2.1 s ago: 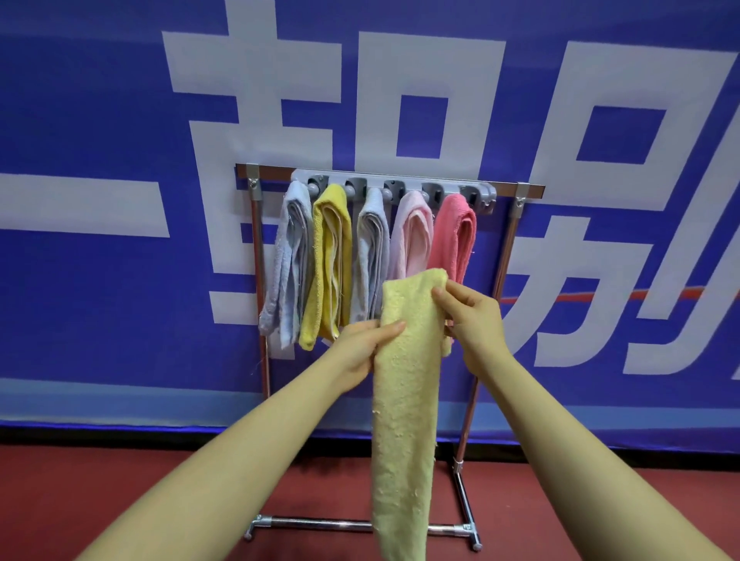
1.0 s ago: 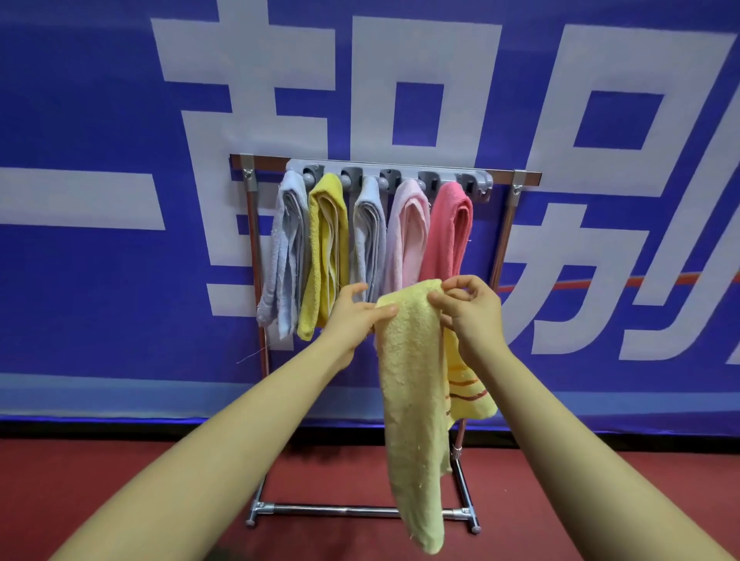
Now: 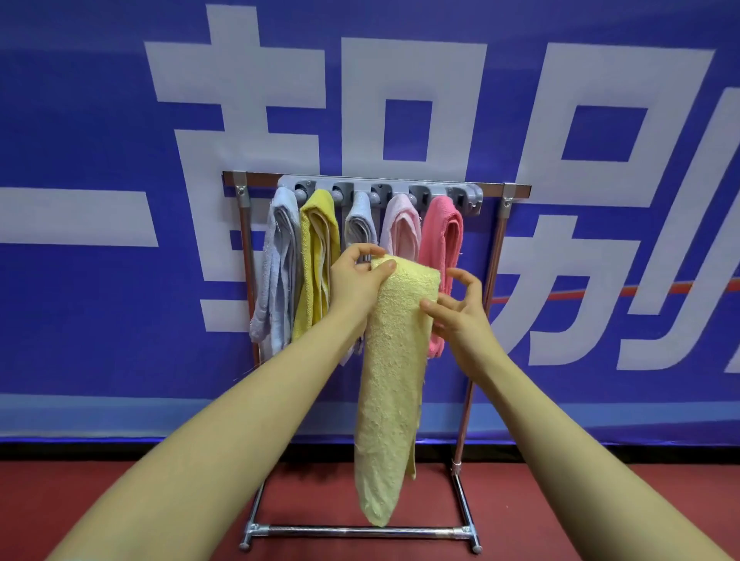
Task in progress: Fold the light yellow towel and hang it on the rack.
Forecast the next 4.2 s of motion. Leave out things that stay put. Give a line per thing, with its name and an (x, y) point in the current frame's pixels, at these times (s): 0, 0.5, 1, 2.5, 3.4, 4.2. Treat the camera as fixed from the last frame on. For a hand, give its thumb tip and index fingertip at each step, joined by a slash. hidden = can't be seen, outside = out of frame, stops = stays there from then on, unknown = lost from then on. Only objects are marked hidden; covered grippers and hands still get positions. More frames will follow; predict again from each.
light yellow towel with stripes: (392, 379) (371, 370) (387, 383) (389, 388) (408, 370) (405, 358)
left hand: (393, 265)/(385, 253) (365, 260)/(367, 253) (385, 298)/(367, 240) (377, 290)/(354, 269) (399, 279)/(399, 266) (399, 279)/(401, 257)
right hand: (419, 303)/(441, 272) (391, 313)/(392, 314) (410, 298)/(407, 298) (410, 301)/(406, 285) (436, 304)/(439, 274) (432, 299)/(445, 268)

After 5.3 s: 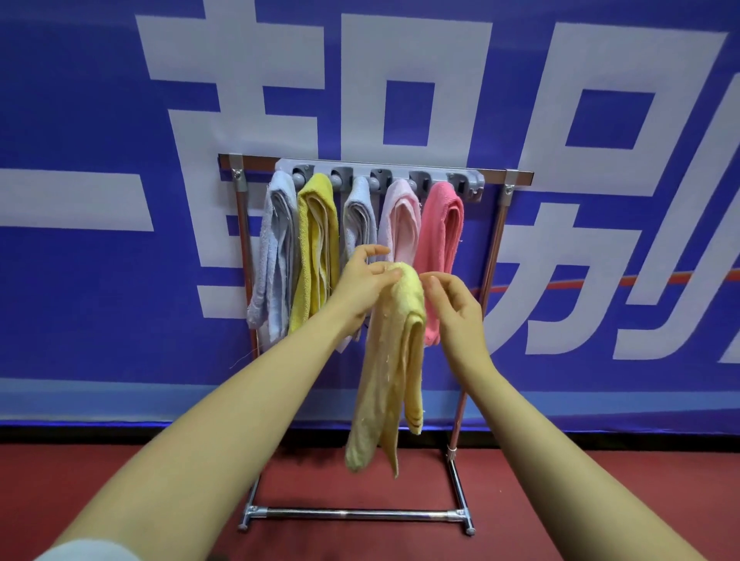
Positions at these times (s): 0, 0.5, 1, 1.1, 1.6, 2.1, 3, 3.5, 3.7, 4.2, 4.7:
light yellow towel with stripes: (390, 359) (394, 369) (438, 372) (447, 369) (489, 300) (479, 259) (468, 267) (467, 263) (475, 265) (466, 257) (470, 262)
left hand: (398, 273)/(390, 253) (402, 268)/(399, 243) (431, 273)/(443, 281) (441, 261)/(453, 269) (490, 211)/(484, 201) (486, 177)/(476, 170) (470, 185)/(477, 187) (456, 232)/(442, 231) (452, 229)/(442, 222) (447, 219)/(454, 197) (440, 242)/(439, 225)
right hand: (427, 282)/(419, 279) (418, 275)/(412, 283) (461, 254)/(455, 257) (477, 251)/(471, 253) (520, 205)/(511, 206) (500, 178)/(500, 178) (487, 205)/(478, 214) (475, 243)/(477, 237) (497, 245)/(493, 239) (471, 248)/(471, 245) (465, 260)/(466, 244)

